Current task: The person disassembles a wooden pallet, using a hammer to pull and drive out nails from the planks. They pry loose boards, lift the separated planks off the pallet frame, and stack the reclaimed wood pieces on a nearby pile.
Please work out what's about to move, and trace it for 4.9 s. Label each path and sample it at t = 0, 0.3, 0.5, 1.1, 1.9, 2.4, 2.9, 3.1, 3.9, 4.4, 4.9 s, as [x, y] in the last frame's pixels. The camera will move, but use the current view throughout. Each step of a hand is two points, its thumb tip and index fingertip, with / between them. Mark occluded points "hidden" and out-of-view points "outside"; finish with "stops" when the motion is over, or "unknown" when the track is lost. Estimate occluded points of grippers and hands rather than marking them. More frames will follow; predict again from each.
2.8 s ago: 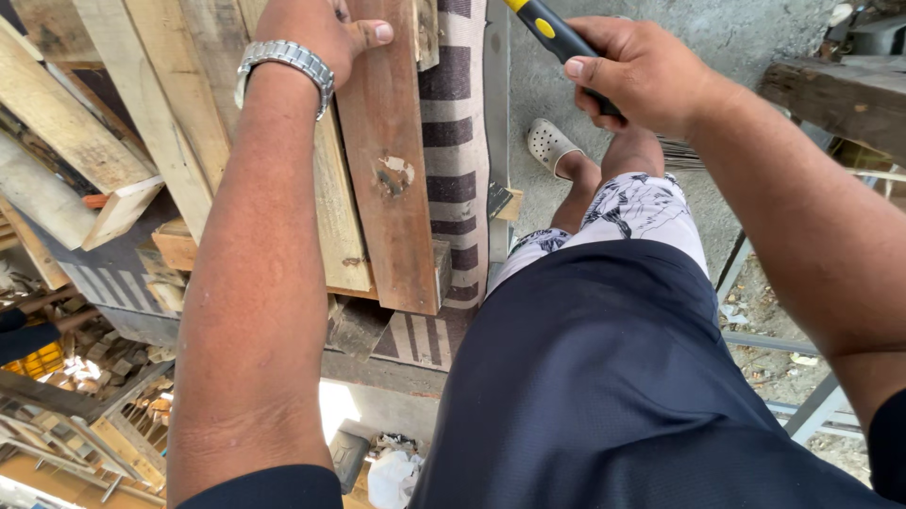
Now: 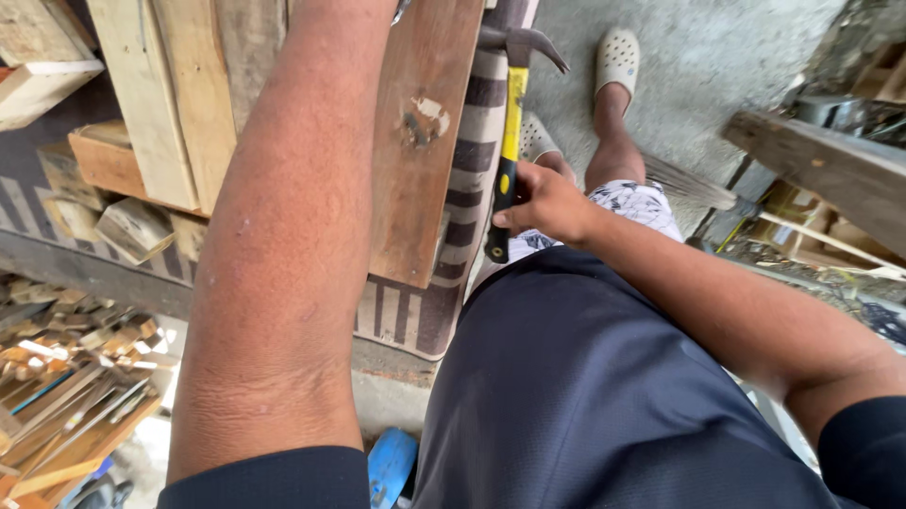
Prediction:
claw hammer with yellow and black handle: [512, 130] [663, 0] outside outside outside outside outside outside outside outside outside
right hand: [496, 218]/[485, 187] [662, 126]/[649, 83] [773, 31]/outside outside outside outside outside outside outside outside outside

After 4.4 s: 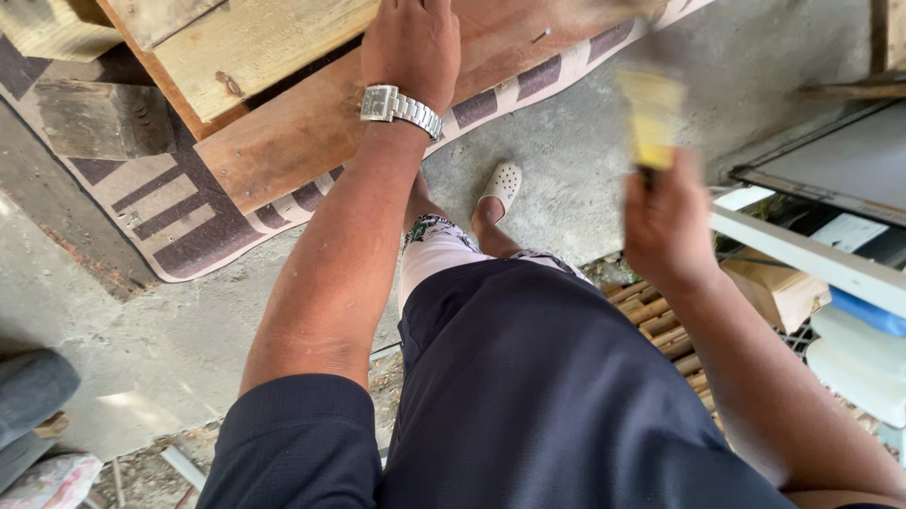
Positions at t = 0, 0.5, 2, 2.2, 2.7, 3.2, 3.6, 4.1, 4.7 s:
claw hammer with yellow and black handle: [651, 116] [570, 127] [697, 79] [588, 107] [587, 101] [574, 99] stops
bunch of dark nails: hidden hidden hidden hidden hidden [456, 199] [485, 233] [451, 143] outside
left hand: [440, 12]/[430, 1] [442, 9]/outside [440, 5]/outside [444, 9]/outside outside [453, 173]/[461, 157] [486, 206]/[504, 205] [445, 105]/[460, 99] outside
right hand: [647, 171]/[658, 159] [597, 181]/[615, 185] [645, 157]/[660, 153] [597, 152]/[621, 149] [590, 156]/[611, 156] [577, 156]/[594, 158] [572, 155]/[586, 151] [572, 156]/[586, 156] [569, 156]/[585, 159]

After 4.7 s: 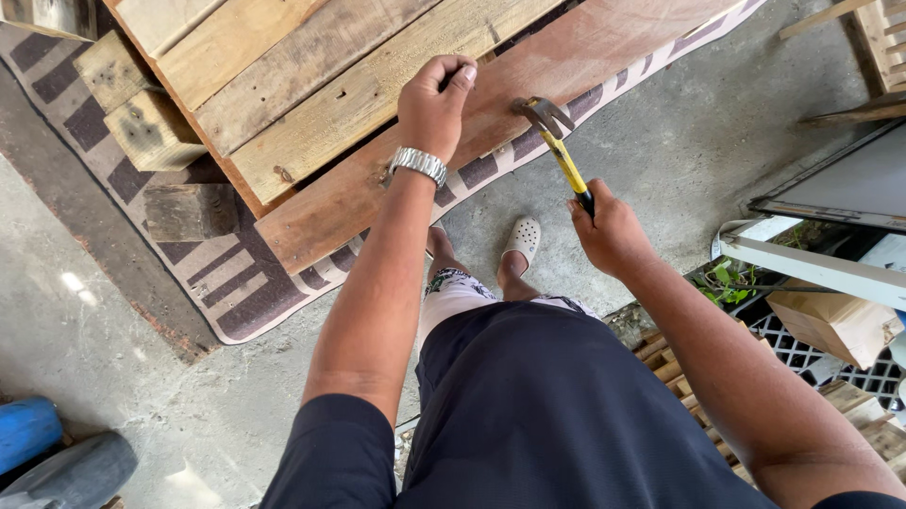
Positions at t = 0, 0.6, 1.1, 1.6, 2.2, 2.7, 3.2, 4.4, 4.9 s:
claw hammer with yellow and black handle: [563, 160] [565, 160] [587, 108] [573, 97] [571, 101] [552, 108] [545, 117] [785, 128] [799, 123]
bunch of dark nails: [447, 79] hidden hidden hidden hidden hidden [384, 117] [395, 111] [395, 109]
left hand: [470, 73]/[472, 72] [490, 69]/[490, 64] [494, 73]/[496, 68] [492, 73]/[496, 70] [493, 75]/[493, 74] [491, 77]/[489, 70] [387, 119]/[384, 94] [396, 112]/[392, 101] [399, 113]/[391, 99]
right hand: [569, 205]/[584, 206] [569, 206]/[583, 208] [596, 170]/[606, 159] [587, 160]/[598, 145] [577, 159]/[592, 149] [573, 153]/[584, 153] [574, 154]/[589, 149] [742, 98]/[737, 107] [628, 147]/[639, 132]

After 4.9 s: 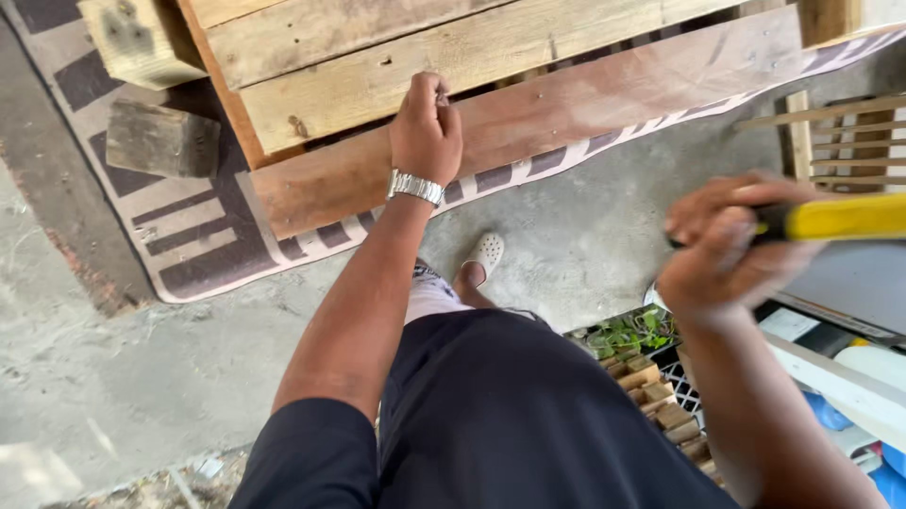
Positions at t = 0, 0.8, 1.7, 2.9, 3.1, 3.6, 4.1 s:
claw hammer with yellow and black handle: [842, 219] [580, 141] [572, 193] [547, 195] [544, 194] [552, 193] [536, 187]
bunch of dark nails: [442, 99] [421, 219] [436, 197] [506, 107] [502, 115] hidden hidden
left hand: [444, 104]/[442, 88] [422, 230]/[418, 204] [462, 164]/[466, 174] [511, 116]/[515, 111] stops
right hand: [682, 201]/[689, 189] [591, 198]/[605, 196] [560, 247]/[568, 246] [516, 242]/[521, 249] [514, 237]/[520, 245] [515, 238]/[528, 242] [504, 236]/[517, 245]

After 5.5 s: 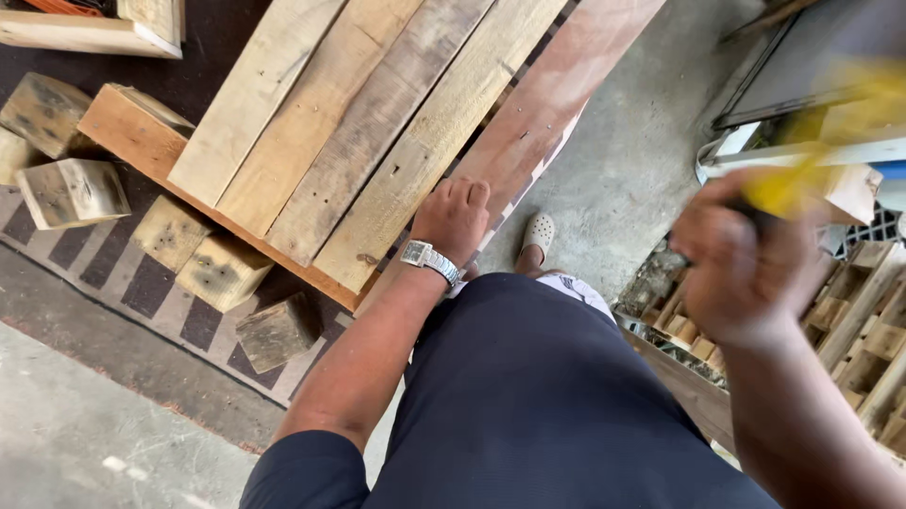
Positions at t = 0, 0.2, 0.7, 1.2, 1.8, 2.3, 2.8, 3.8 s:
claw hammer with yellow and black handle: [807, 163] [595, 172] [566, 186] [559, 186] [612, 137] [562, 180] [714, 51] outside
left hand: [483, 208]/[481, 190] [482, 211]/[479, 193] [482, 208]/[479, 189] [485, 208]/[480, 188] [481, 210]/[476, 195] [483, 207]/[478, 191] [483, 196]/[485, 184] [471, 180]/[468, 171]
right hand: [701, 217]/[690, 212] [614, 208]/[616, 223] [592, 208]/[605, 212] [569, 221]/[583, 218] [608, 216]/[617, 211] [570, 237]/[582, 232] outside/[789, 209] outside

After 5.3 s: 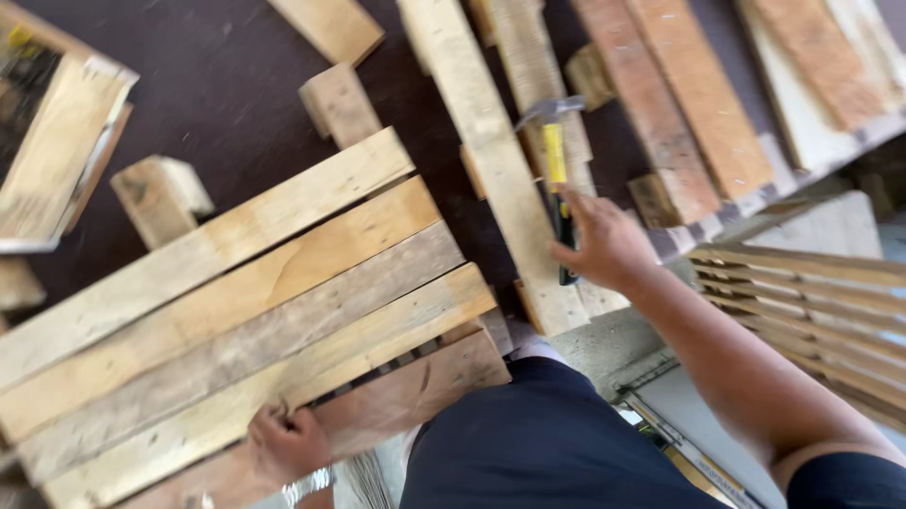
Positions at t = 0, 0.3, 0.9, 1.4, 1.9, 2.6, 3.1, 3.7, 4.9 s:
wide pale wooden plank: [323, 20] [323, 20] outside outside [303, 2] [210, 174] [232, 172] [226, 175] [162, 158]
right hand: [557, 241]/[565, 183] [473, 137]/[470, 101] unknown

